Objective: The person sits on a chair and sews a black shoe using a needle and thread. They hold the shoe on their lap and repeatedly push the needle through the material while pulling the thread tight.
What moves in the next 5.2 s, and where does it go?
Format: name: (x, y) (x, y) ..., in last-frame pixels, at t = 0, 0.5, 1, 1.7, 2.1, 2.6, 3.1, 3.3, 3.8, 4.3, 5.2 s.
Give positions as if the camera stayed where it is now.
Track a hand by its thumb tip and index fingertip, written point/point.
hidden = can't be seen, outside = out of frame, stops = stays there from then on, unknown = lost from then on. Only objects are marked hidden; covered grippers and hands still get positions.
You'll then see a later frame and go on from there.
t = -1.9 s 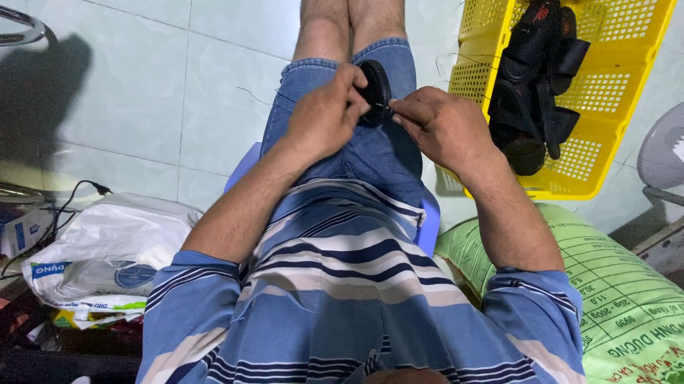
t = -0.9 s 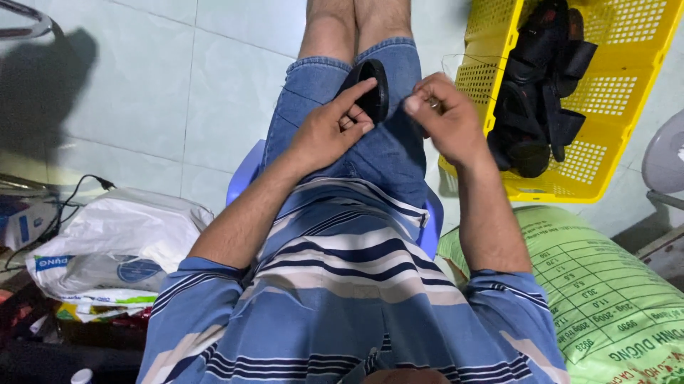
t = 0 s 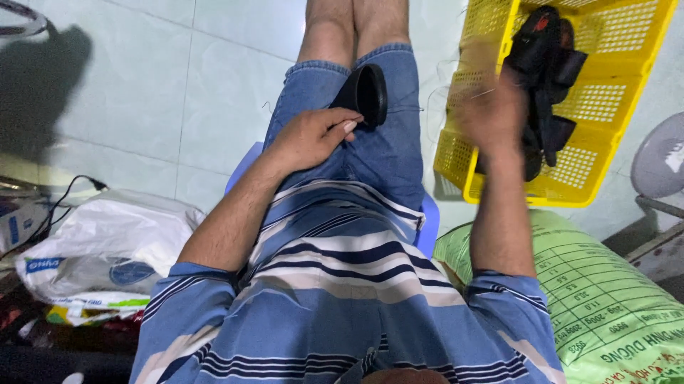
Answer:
black slide sandal: (363, 96) (367, 100) (373, 93) (369, 93) (367, 91) (372, 91) (380, 92) (381, 93) (379, 92) (375, 94) (372, 108)
brass-handled sewing needle awl: (479, 94) (424, 116) (425, 110) (396, 108) (402, 108) (400, 107) (403, 109) (401, 111) (400, 109) (433, 100) (475, 82)
thin black thread: (438, 98) (443, 76) (445, 75) (453, 65) (447, 61) (450, 63) (458, 60) (455, 64) (460, 64) (454, 68) (453, 97)
left hand: (349, 124)/(362, 119) (367, 132)/(373, 108) (385, 126)/(386, 105) (379, 123)/(375, 106) (388, 119)/(390, 113) (390, 122)/(393, 114) (381, 112)/(385, 95) (382, 118)/(382, 93) (381, 117)/(396, 96) (368, 111)/(387, 88) (362, 94)/(360, 91)
right hand: (495, 69)/(499, 73) (402, 120)/(400, 113) (399, 117)/(400, 111) (414, 116)/(390, 102) (412, 116)/(398, 102) (409, 113)/(400, 103) (411, 118)/(401, 105) (406, 120)/(399, 104) (408, 126)/(398, 107) (406, 108)/(408, 98) (477, 56)/(475, 50)

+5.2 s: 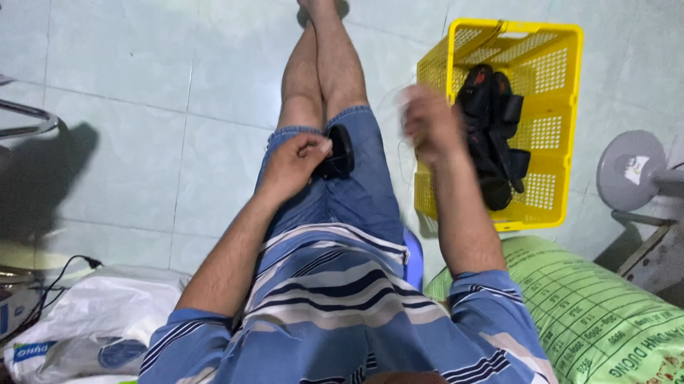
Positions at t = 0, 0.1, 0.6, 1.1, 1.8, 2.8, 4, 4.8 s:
black slide sandal: (337, 153) (337, 151) (340, 153) (344, 157) (352, 151) (317, 139) (318, 133) (324, 134)
brass-handled sewing needle awl: (421, 123) (511, 103) (382, 156) (394, 149) (385, 147) (400, 116) (351, 156) (354, 157)
thin black thread: (404, 137) (409, 129) (415, 125) (400, 122) (438, 128) (191, 135) (373, 110) (385, 112)
left hand: (328, 143)/(327, 141) (322, 148)/(323, 151) (329, 177)/(338, 177) (322, 153)/(329, 150) (347, 159)/(350, 144) (211, 136)/(202, 140) (340, 161)/(343, 157) (326, 159)/(332, 155)
right hand: (418, 103)/(415, 99) (543, 72)/(544, 69) (364, 160)/(363, 153) (385, 150)/(379, 141) (368, 155)/(365, 153) (403, 129)/(393, 106) (369, 168)/(351, 153) (359, 165)/(351, 155)

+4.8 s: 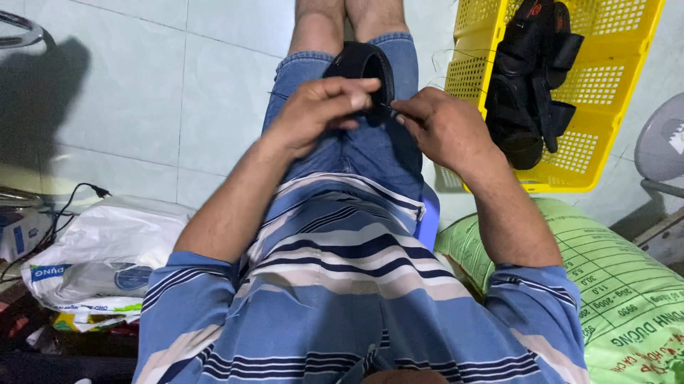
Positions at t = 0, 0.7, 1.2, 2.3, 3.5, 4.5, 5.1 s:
brass-handled sewing needle awl: (395, 109) (430, 105) (422, 101) (568, 85) (421, 116) (385, 103) (392, 103)
thin black thread: (447, 53) (411, 105) (396, 99) (419, 91) (443, 72) (440, 50) (292, 95)
left hand: (362, 109)/(369, 105) (370, 99)/(389, 88) (360, 121)/(365, 82) (347, 107)/(352, 99) (351, 110)/(364, 88) (372, 114)/(370, 103) (382, 110)/(386, 107)
right hand: (400, 119)/(392, 106) (444, 130)/(430, 101) (396, 104)/(399, 97) (618, 36)/(606, 34) (398, 121)/(396, 117) (404, 112)/(383, 102) (405, 114)/(394, 103)

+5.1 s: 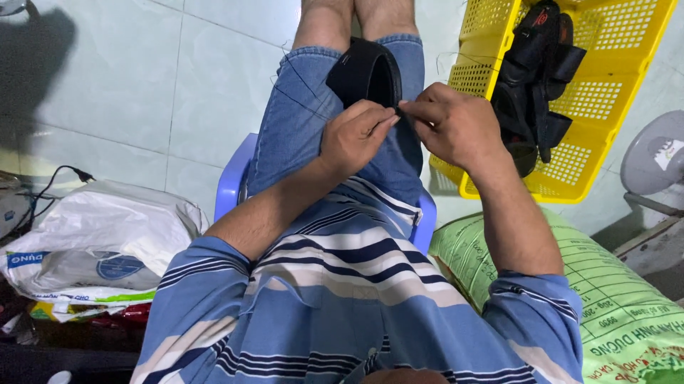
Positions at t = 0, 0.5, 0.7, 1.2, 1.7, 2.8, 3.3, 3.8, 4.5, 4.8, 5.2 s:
brass-handled sewing needle awl: (402, 110) (402, 109) (405, 111) (437, 119) (423, 111) (420, 110) (424, 113) (422, 126) (398, 109) (400, 113) (392, 125)
thin black thread: (299, 96) (462, 64) (455, 65) (410, 111) (412, 102) (441, 69) (432, 93) (433, 109) (454, 53) (444, 53) (302, 103)
left hand: (392, 117)/(396, 115) (378, 116)/(383, 113) (380, 105)/(386, 88) (374, 103)/(398, 91) (366, 120)/(376, 91) (350, 118)/(364, 106) (374, 125)/(378, 90) (385, 132)/(391, 95) (378, 121)/(381, 103) (388, 119)/(396, 112) (383, 129)/(387, 125)
right hand: (414, 122)/(403, 110) (411, 122)/(399, 109) (408, 121)/(399, 108) (436, 129)/(428, 98) (401, 115)/(401, 114) (419, 108)/(425, 75) (399, 111)/(395, 105) (398, 125)/(405, 124) (410, 116)/(395, 107) (415, 133)/(401, 114) (400, 139)/(391, 125)

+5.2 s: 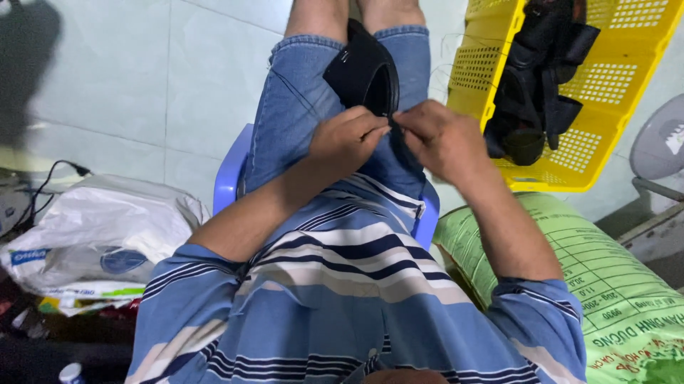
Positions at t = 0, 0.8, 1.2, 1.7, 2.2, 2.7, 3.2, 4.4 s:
brass-handled sewing needle awl: (394, 119) (397, 131) (432, 143) (423, 128) (404, 134) (410, 127) (416, 121) (393, 123)
thin black thread: (299, 96) (297, 88) (404, 127) (418, 113) (444, 87) (441, 97) (449, 99) (463, 64)
left hand: (385, 124)/(389, 119) (372, 131)/(387, 106) (369, 118)/(392, 108) (366, 136)/(373, 97) (355, 137)/(364, 97) (351, 129)/(360, 124) (349, 141)/(363, 131) (367, 134)/(368, 117)
right hand: (402, 134)/(394, 119) (399, 138)/(391, 126) (424, 154)/(425, 116) (400, 127)/(402, 121) (380, 127)/(371, 121) (587, 73)/(584, 68) (393, 121)/(391, 113) (406, 133)/(390, 119)

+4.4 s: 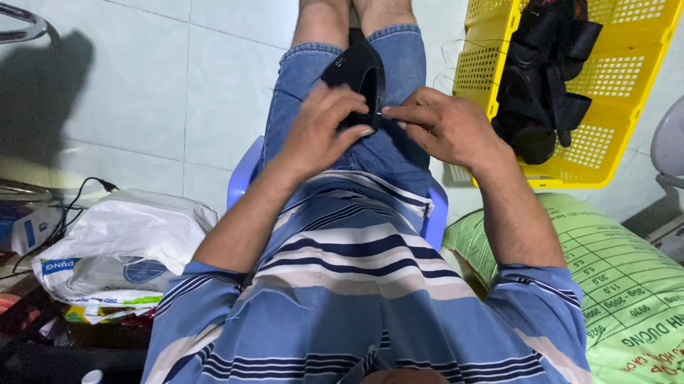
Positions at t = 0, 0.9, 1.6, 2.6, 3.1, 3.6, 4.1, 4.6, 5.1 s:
black slide sandal: (358, 75) (367, 74) (365, 71) (358, 75) (358, 71) (357, 77) (370, 71) (362, 78) (367, 59)
brass-handled sewing needle awl: (389, 115) (398, 115) (396, 115) (415, 107) (401, 104) (408, 107) (415, 109) (417, 114) (414, 116)
thin black thread: (451, 53) (309, 105) (454, 63) (411, 101) (449, 72) (451, 70) (441, 84) (412, 103) (445, 84)
left hand: (365, 127)/(365, 111) (388, 122)/(392, 120) (376, 120)/(384, 98) (350, 136)/(358, 101) (353, 106)/(357, 83) (348, 127)/(359, 121) (310, 102)/(334, 106) (369, 114)/(374, 96) (376, 134)/(376, 99)
right hand: (402, 124)/(386, 112) (406, 120)/(394, 111) (401, 126)/(392, 110) (397, 116)/(393, 113) (392, 110)/(386, 103) (397, 112)/(395, 82) (394, 115)/(391, 111) (392, 115)/(391, 111) (393, 122)/(394, 115)

